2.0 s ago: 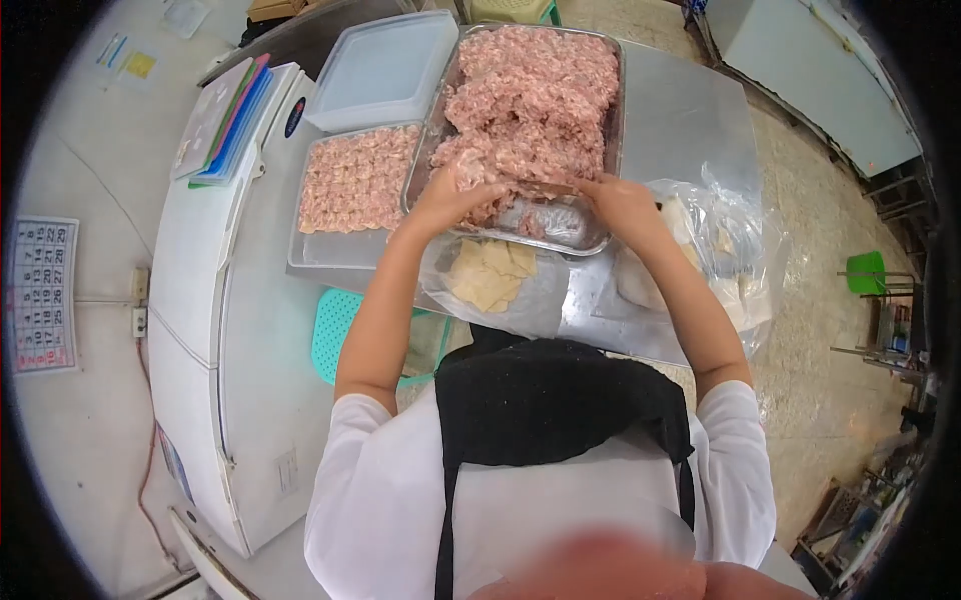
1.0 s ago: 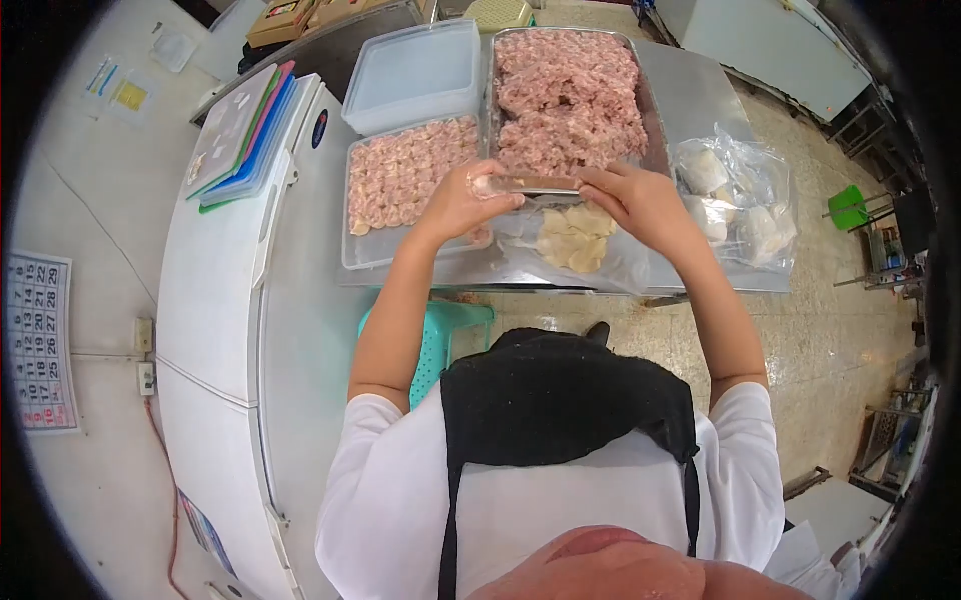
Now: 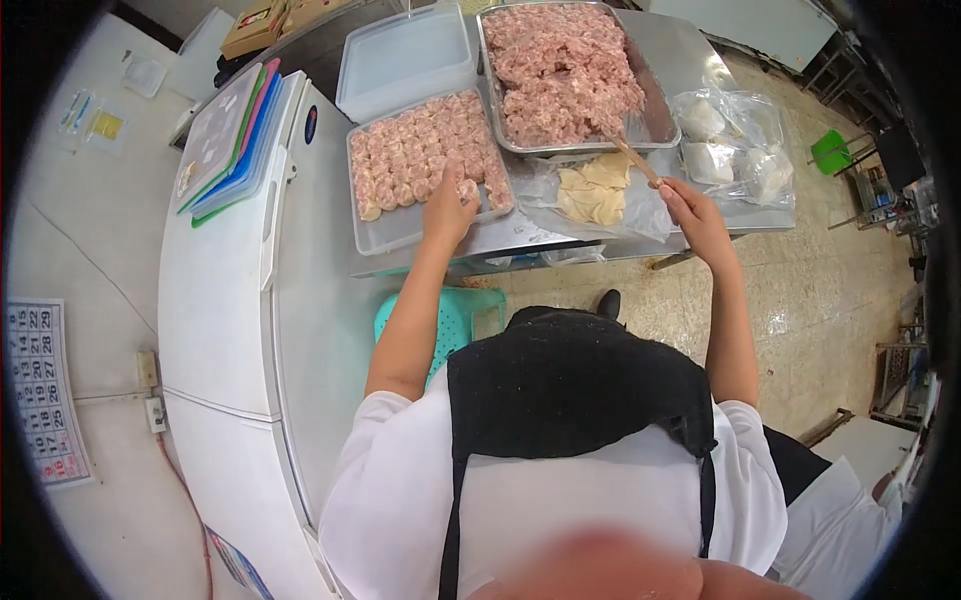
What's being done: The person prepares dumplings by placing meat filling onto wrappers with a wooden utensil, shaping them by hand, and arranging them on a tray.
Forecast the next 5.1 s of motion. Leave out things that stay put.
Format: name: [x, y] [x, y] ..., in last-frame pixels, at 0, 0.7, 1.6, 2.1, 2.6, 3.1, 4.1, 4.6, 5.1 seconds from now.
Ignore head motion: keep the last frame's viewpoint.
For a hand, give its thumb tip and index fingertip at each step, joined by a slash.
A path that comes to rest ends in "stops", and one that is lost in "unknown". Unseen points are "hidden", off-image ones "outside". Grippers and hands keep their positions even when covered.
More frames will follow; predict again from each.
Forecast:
wooden spatula: [637, 160] [649, 109] [638, 105] [636, 122] [608, 75] [595, 96] [627, 86] [638, 72] [617, 78]
dumpling wrapper / meat dumpling: hidden hidden [611, 163] [578, 140] [563, 95] [549, 86] [591, 99] [595, 90] [558, 101]
left hand: [477, 199]/[452, 161] [478, 190]/[467, 148] [606, 156]/[602, 157] [575, 133]/[576, 134] [542, 83]/[553, 80] [502, 62]/[549, 66] [615, 104]/[601, 93] [627, 95]/[602, 63] [587, 114]/[572, 99]
right hand: [662, 190]/[657, 187] [680, 112]/[681, 112] [662, 107]/[669, 109] [651, 113]/[663, 119] [627, 81]/[617, 96] [634, 113]/[629, 102] [661, 88]/[651, 83] [674, 81]/[664, 78] [661, 85]/[654, 76]

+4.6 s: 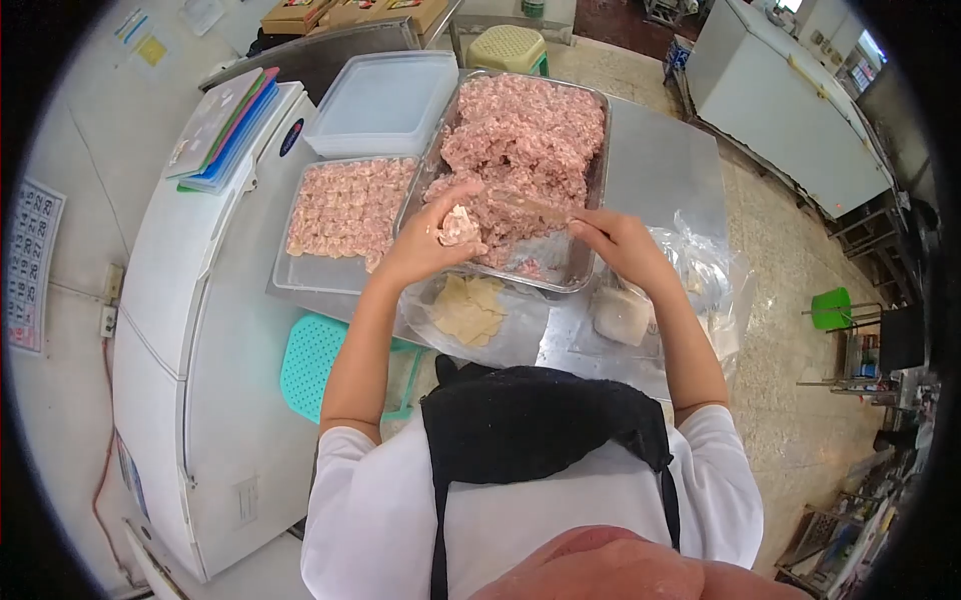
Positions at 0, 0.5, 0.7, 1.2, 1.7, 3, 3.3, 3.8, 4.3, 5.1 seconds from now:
wooden spatula: [536, 208] [463, 228] [378, 251] [318, 280] [459, 317] [544, 258] [524, 267] [545, 261] hidden hidden
dumpling wrapper / meat dumpling: [456, 226] [418, 228] [356, 239] [306, 260] [353, 274] [373, 280] [373, 280] hidden hidden hidden
dumpling wrapper / meat dumpling: hidden hidden hidden hidden hidden hidden hidden [428, 261] [367, 235] [371, 233]
left hand: [487, 242]/[479, 196] [437, 252]/[433, 229] [374, 258]/[370, 228] [314, 280]/[314, 245] [349, 290]/[353, 241] [443, 301]/[447, 281] [483, 302]/[484, 290] [415, 258]/[423, 253] [359, 242]/[366, 227] [361, 241]/[357, 227]
right hand: [574, 230]/[573, 221] [507, 250]/[515, 233] [410, 273]/[420, 250] [341, 301]/[350, 283] [462, 348]/[477, 336] [571, 252]/[577, 253] [549, 260]/[561, 261] [576, 260]/[582, 261] [474, 256]/[495, 259] [469, 235]/[490, 236]

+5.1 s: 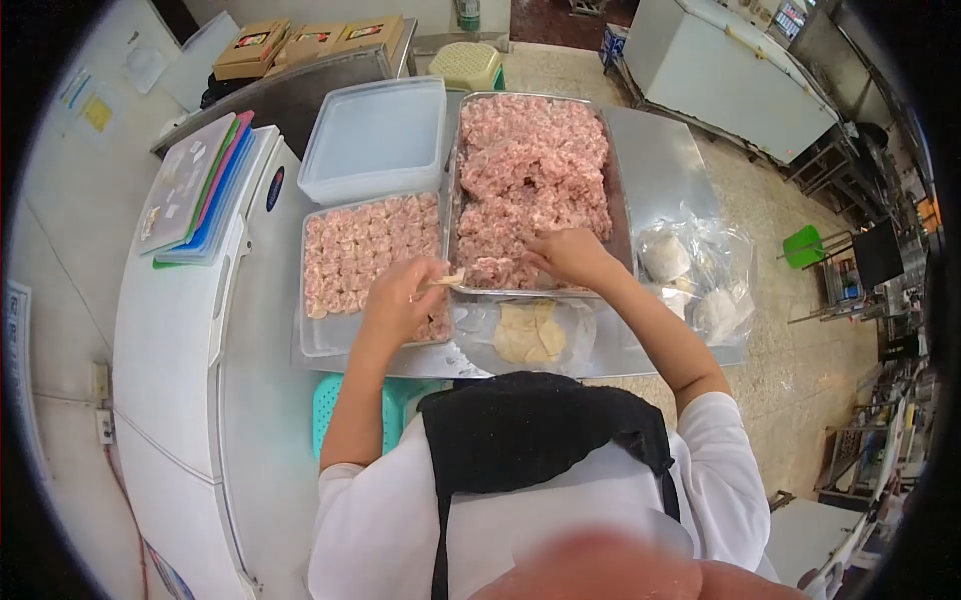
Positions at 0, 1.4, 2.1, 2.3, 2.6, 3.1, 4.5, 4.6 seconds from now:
wooden spatula: hidden [546, 235] [615, 242] [602, 239] [573, 219] [592, 239] [555, 229] [552, 231]
dumpling wrapper / meat dumpling: [449, 279] [490, 221] [542, 239] [558, 251] [522, 237] [551, 245] [508, 230] [507, 231]
left hand: [438, 289]/[432, 275] [460, 183]/[501, 191] [558, 254]/[555, 222] [573, 260]/[568, 236] [540, 243]/[530, 231] [571, 257]/[557, 240] [533, 254]/[522, 220] [530, 252]/[519, 222]
right hand: [531, 262]/[546, 259] [587, 261]/[571, 242] [641, 260]/[619, 242] [624, 247]/[605, 236] [606, 231]/[593, 222] [624, 247]/[610, 230] [598, 248]/[596, 227] [588, 253]/[584, 232]

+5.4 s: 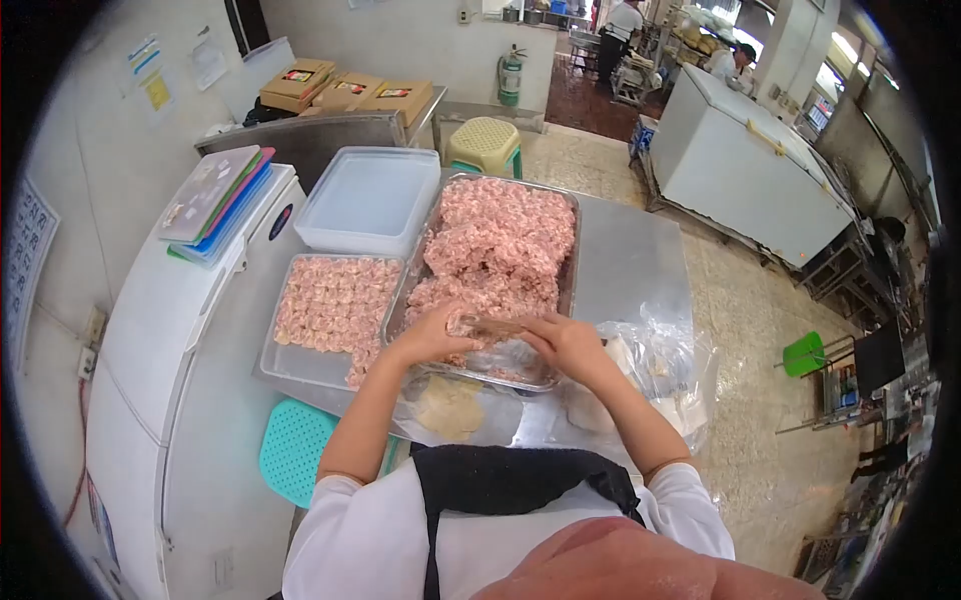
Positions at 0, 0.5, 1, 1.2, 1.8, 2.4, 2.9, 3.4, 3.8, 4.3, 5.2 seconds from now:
wooden spatula: [500, 325] [442, 313] [417, 318] [478, 260] [504, 327] [492, 333] [465, 351] [469, 351] [489, 361] [486, 350] [477, 354]
dumpling wrapper / meat dumpling: [461, 324] [428, 315] [392, 311] [369, 304] [300, 350] [345, 348] hidden hidden hidden hidden hidden
left hand: [474, 345]/[468, 313] [438, 334]/[438, 309] [397, 329]/[400, 310] [379, 326]/[379, 303] [309, 359]/[291, 330] [349, 357]/[333, 322] [347, 357]/[338, 323] [385, 365]/[388, 349] [430, 391]/[428, 387] [474, 410]/[475, 397] [404, 336]/[425, 330]
right hand: [527, 338]/[526, 321] [474, 328]/[471, 308] [439, 331]/[439, 315] [475, 267]/[474, 258] [522, 349]/[519, 343] [512, 349]/[513, 360] [483, 348]/[495, 347] [474, 345]/[491, 353] [495, 356]/[507, 361] [488, 343]/[502, 343] [493, 354]/[504, 366]

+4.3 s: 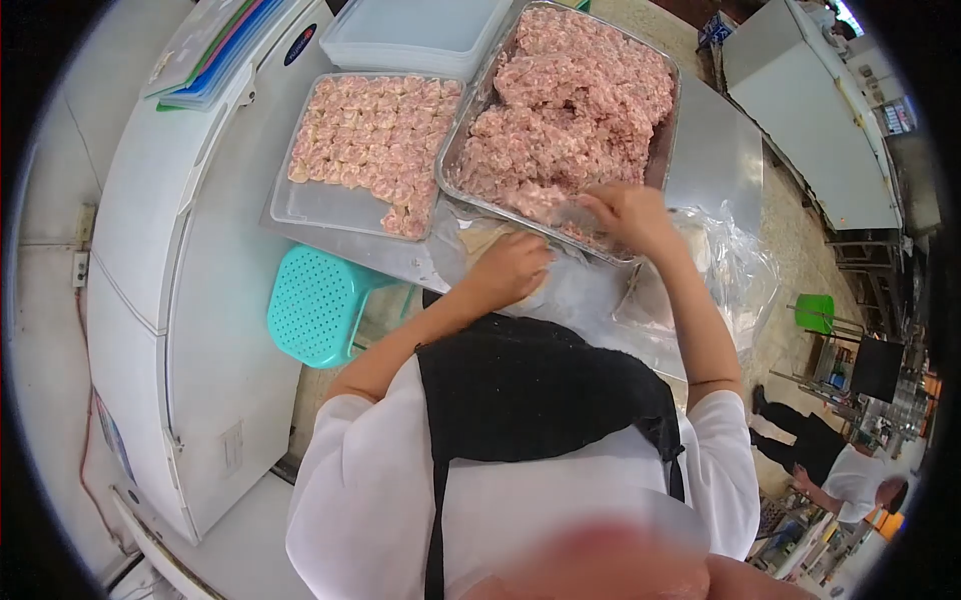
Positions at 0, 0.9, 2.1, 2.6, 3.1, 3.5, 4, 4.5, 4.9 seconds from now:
wooden spatula: [577, 207] [563, 210] [606, 156] [604, 193] [624, 173] [606, 192] [427, 215] [542, 270] [565, 272]
dumpling wrapper / meat dumpling: hidden [483, 189] [535, 136] [595, 174] [549, 159] [538, 179] [376, 191] [359, 208] [380, 210]
left hand: [544, 276]/[548, 260] [489, 175]/[511, 170] [509, 89]/[549, 98] [603, 214]/[613, 187] [579, 191]/[569, 159] [559, 209]/[554, 174] [399, 222]/[394, 186] [366, 225]/[357, 173] [384, 217]/[368, 160]
right hand: [584, 200]/[595, 203] [588, 214]/[593, 230] [646, 189]/[640, 174] [647, 219]/[635, 200] [654, 193]/[650, 176] [639, 223]/[636, 199] [464, 244]/[470, 215] [549, 313]/[556, 298] [571, 312]/[576, 296]

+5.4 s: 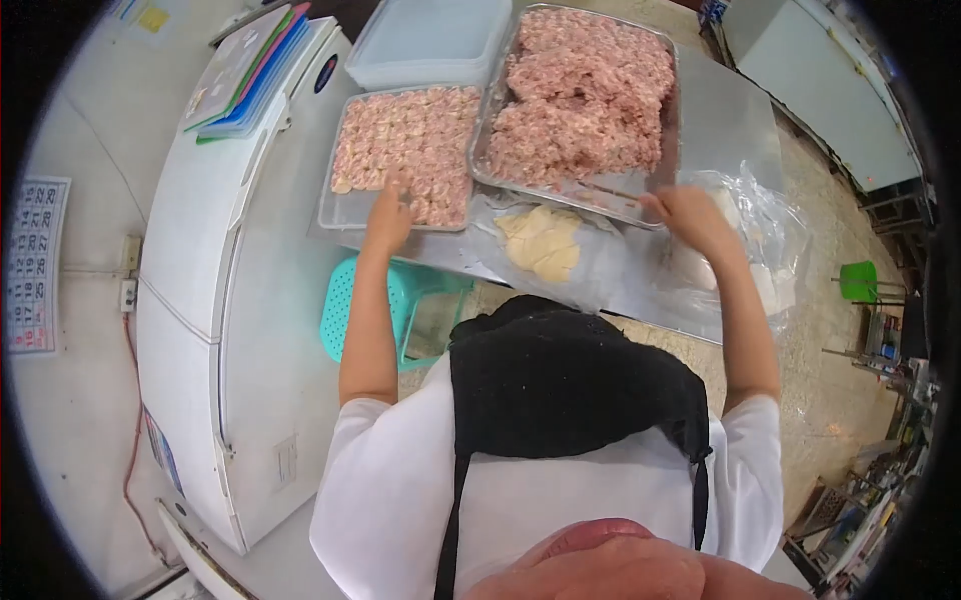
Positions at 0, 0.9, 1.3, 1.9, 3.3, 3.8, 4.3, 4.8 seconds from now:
wooden spatula: [613, 192] [639, 191] [636, 192] [561, 187] [578, 154] [586, 122] [565, 142] [605, 138]
dumpling wrapper / meat dumpling: hidden hidden [547, 219] [520, 211] [530, 139] [530, 119] [524, 134] [524, 128]
left hand: [404, 207]/[393, 164] [575, 224]/[571, 218] [539, 215]/[546, 212] [500, 191]/[521, 186] [478, 112]/[531, 107] [545, 133]/[535, 89] [542, 156]/[537, 142] [547, 145]/[546, 101]
right hand: [648, 198]/[663, 208] [662, 187]/[665, 188] [661, 204]/[665, 204] [578, 184]/[596, 194] [617, 173]/[613, 158] [623, 144]/[623, 156] [596, 157]/[593, 142] [641, 166]/[641, 159]

